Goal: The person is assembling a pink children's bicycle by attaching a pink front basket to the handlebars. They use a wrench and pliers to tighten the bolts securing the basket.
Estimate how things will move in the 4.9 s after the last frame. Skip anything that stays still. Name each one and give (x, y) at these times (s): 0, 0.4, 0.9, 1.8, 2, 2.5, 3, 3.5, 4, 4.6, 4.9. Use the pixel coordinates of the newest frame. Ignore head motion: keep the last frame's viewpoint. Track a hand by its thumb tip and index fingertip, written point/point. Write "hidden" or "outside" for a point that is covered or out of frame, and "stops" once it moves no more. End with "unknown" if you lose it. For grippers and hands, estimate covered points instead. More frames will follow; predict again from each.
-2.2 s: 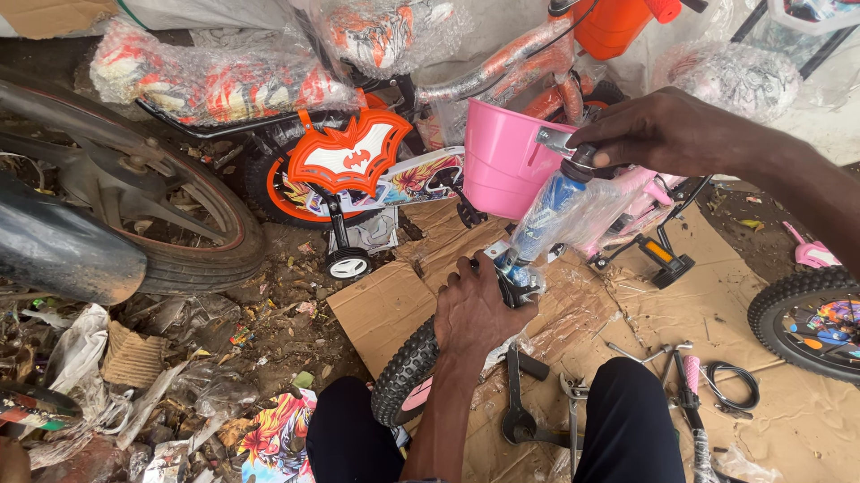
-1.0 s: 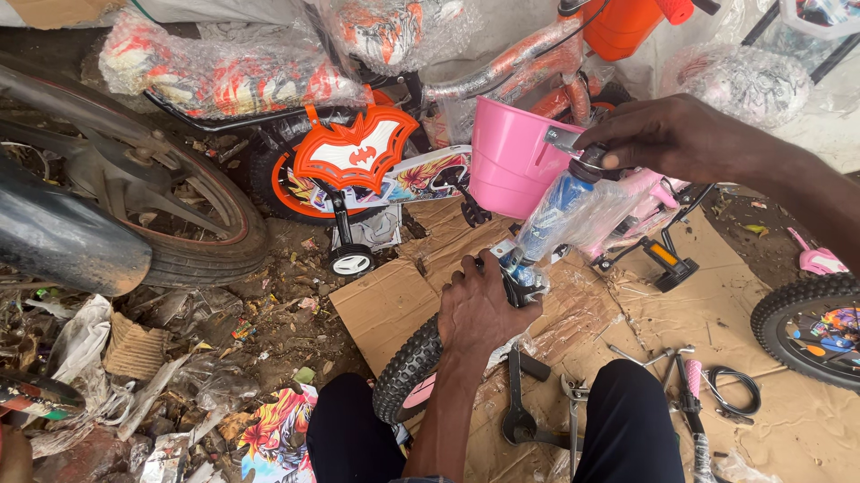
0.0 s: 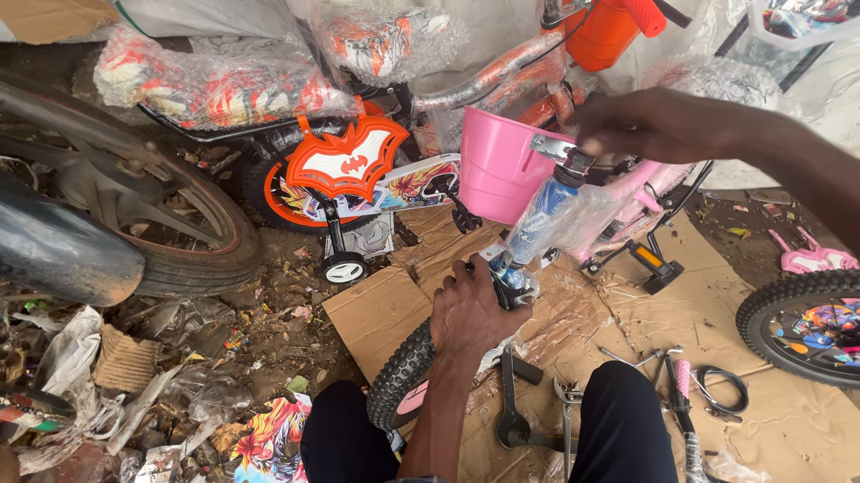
left hand: (528, 310)/(474, 267) (528, 307)/(473, 262) (525, 305)/(481, 261) (516, 302)/(482, 244) (516, 303)/(480, 247) (518, 300)/(482, 242) (516, 299)/(482, 244) (518, 298)/(480, 245) (518, 297)/(479, 245) (518, 297)/(481, 249) (521, 296)/(482, 241)
right hand: (587, 150)/(576, 140) (589, 170)/(568, 150) (583, 150)/(576, 154) (591, 162)/(561, 147) (592, 160)/(562, 145) (576, 158)/(574, 153) (568, 112)/(600, 153) (574, 149)/(584, 143) (571, 151)/(577, 147) (582, 160)/(572, 146) (569, 151)/(593, 151)

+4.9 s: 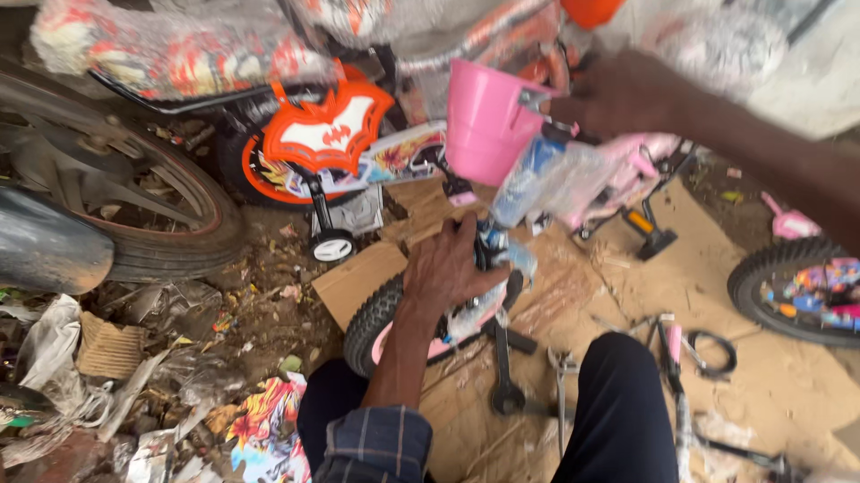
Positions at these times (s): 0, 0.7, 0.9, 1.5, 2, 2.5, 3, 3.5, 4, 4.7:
pink children's bicycle with basket: (547, 185) (552, 186) (554, 188) (554, 186) (555, 184) (558, 175) (572, 179) (555, 170) (621, 163) (563, 186)
black headset nut: (562, 117) (569, 118) (566, 122) (568, 120) (590, 109) stops
large black double-ended wrench: (503, 361) (503, 361) (503, 361) (503, 361) (503, 361) (566, 350) (852, 247) (750, 167) (634, 143) (759, 138)
left hand: (508, 272)/(468, 217) (514, 271)/(475, 223) (513, 273)/(474, 224) (514, 273)/(473, 215) (518, 273)/(474, 216) (524, 262)/(483, 216) (536, 269)/(491, 216) (533, 256)/(477, 207) (550, 270)/(498, 215) (529, 265)/(483, 212)
right hand: (557, 118)/(582, 118) (571, 125)/(574, 116) (553, 121)/(586, 127) (560, 129)/(569, 123) (572, 282)/(578, 282) (529, 363)/(526, 356) (665, 229)/(655, 202) (618, 121)/(593, 119) (578, 112)/(593, 117) (622, 142)/(599, 132)

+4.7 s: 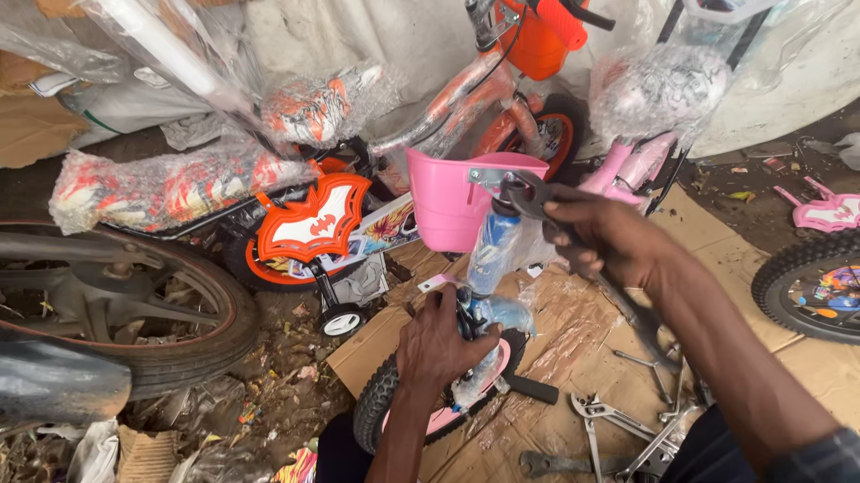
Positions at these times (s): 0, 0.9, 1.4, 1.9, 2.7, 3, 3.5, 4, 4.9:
pink children's bicycle with basket: (519, 250) (518, 249) (514, 248) (533, 237) (520, 253) (517, 252) (516, 250) (527, 242) (518, 249)
large black double-ended wrench: (591, 266) (619, 236) (592, 271) (435, 256) (606, 257) (574, 239) (560, 262) (426, 264) (584, 248)
left hand: (499, 331)/(451, 283) (494, 314)/(464, 295) (490, 307)/(463, 299) (496, 307)/(462, 287) (494, 313)/(464, 291) (493, 310)/(464, 295) (491, 309)/(464, 296) (488, 314)/(468, 297) (493, 307)/(466, 293)
right hand: (554, 212)/(535, 203) (554, 204)/(530, 207) (548, 208)/(547, 216) (457, 240)/(474, 215) (563, 213)/(533, 223) (551, 202)/(532, 226) (549, 204)/(539, 232) (472, 215)/(469, 221) (563, 215)/(533, 215)

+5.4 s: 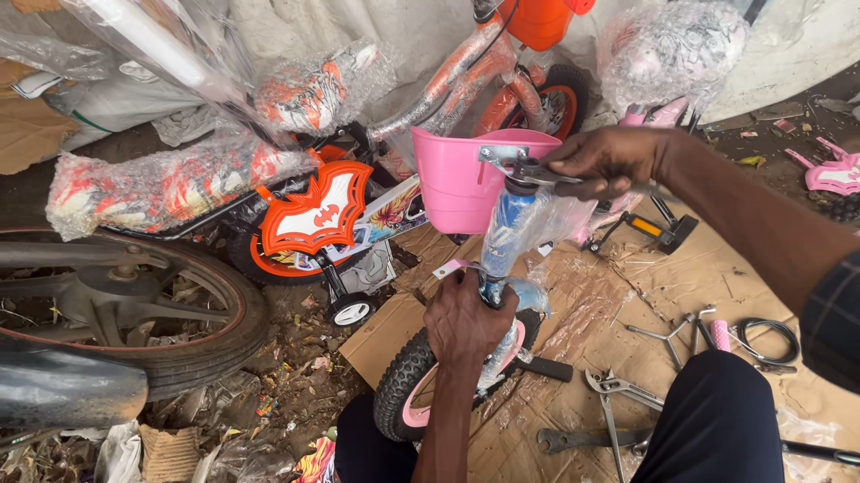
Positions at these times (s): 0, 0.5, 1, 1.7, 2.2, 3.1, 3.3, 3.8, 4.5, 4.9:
pink children's bicycle with basket: (529, 225) (531, 227) (527, 230) (518, 226) (527, 230) (529, 226) (528, 227) (529, 228) (529, 227) (512, 232)
large black double-ended wrench: (605, 182) (606, 213) (595, 266) (529, 296) (602, 230) (606, 178) (602, 187) (627, 229) (613, 233) (550, 282)
right hand: (557, 168)/(538, 185) (564, 174)/(536, 191) (565, 201)/(559, 217) (541, 226)/(531, 217) (560, 170)/(555, 185) (544, 154)/(547, 176) (550, 162)/(543, 183) (559, 175)/(554, 189) (574, 207)/(558, 216) (542, 214)/(541, 212)

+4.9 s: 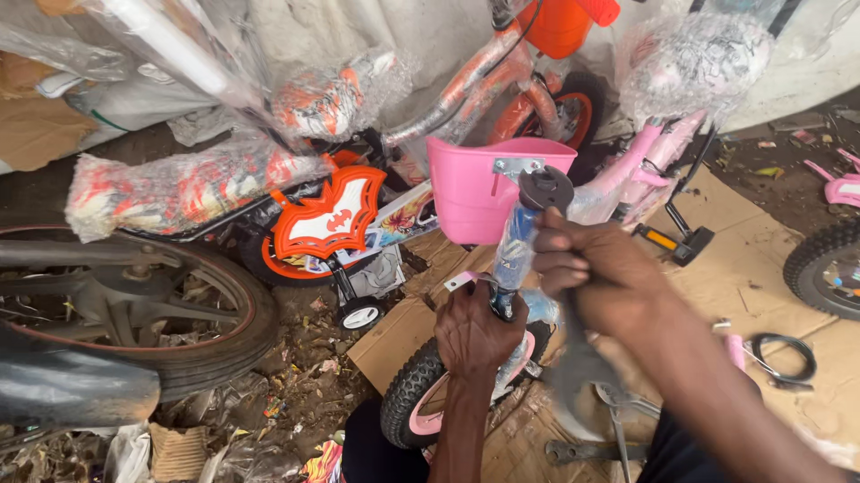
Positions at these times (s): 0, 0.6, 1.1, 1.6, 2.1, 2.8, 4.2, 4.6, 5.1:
pink children's bicycle with basket: (524, 241) (528, 241) (537, 239) (539, 239) (566, 232) (536, 240) (561, 231) (543, 240) (547, 239)
large black double-ended wrench: (564, 295) (527, 311) (638, 249) (624, 265) (472, 271) (623, 274) (481, 285) (643, 291) (617, 453)
right hand: (556, 225)/(555, 223) (550, 242)/(529, 253) (582, 199)/(550, 212) (572, 201)/(563, 220) (517, 202)/(511, 216) (583, 212)/(550, 223) (511, 221)/(511, 228) (614, 210)/(607, 226) (579, 392)/(580, 389)

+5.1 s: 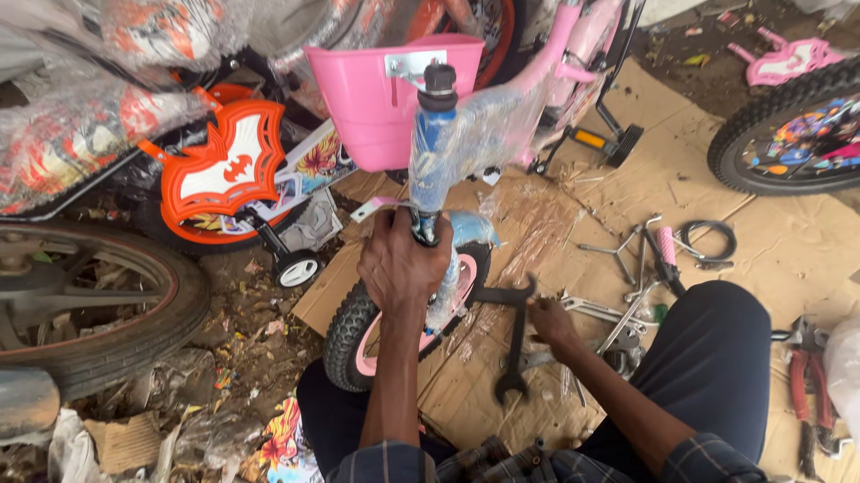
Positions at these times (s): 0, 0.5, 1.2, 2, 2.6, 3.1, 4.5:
pink children's bicycle with basket: (466, 148) (460, 146) (465, 148) (467, 145) (467, 145) (467, 145) (488, 138)
large black double-ended wrench: (517, 342) (495, 387) stops
silver slip-joint pliers: (589, 313) (555, 323) (573, 215) (500, 206) hidden (474, 229) (519, 72)
left hand: (441, 218)/(412, 218) (439, 215)/(410, 216) (442, 217)/(413, 210) (522, 261)/(492, 234) (489, 260)/(497, 263) (490, 253)/(497, 253) (475, 98)/(422, 63)
right hand: (530, 306)/(531, 304) (559, 318)/(565, 297) (594, 232)/(572, 213) (554, 241)/(538, 214) (524, 272)/(509, 274) (518, 271)/(495, 258) (545, 137)/(538, 69)

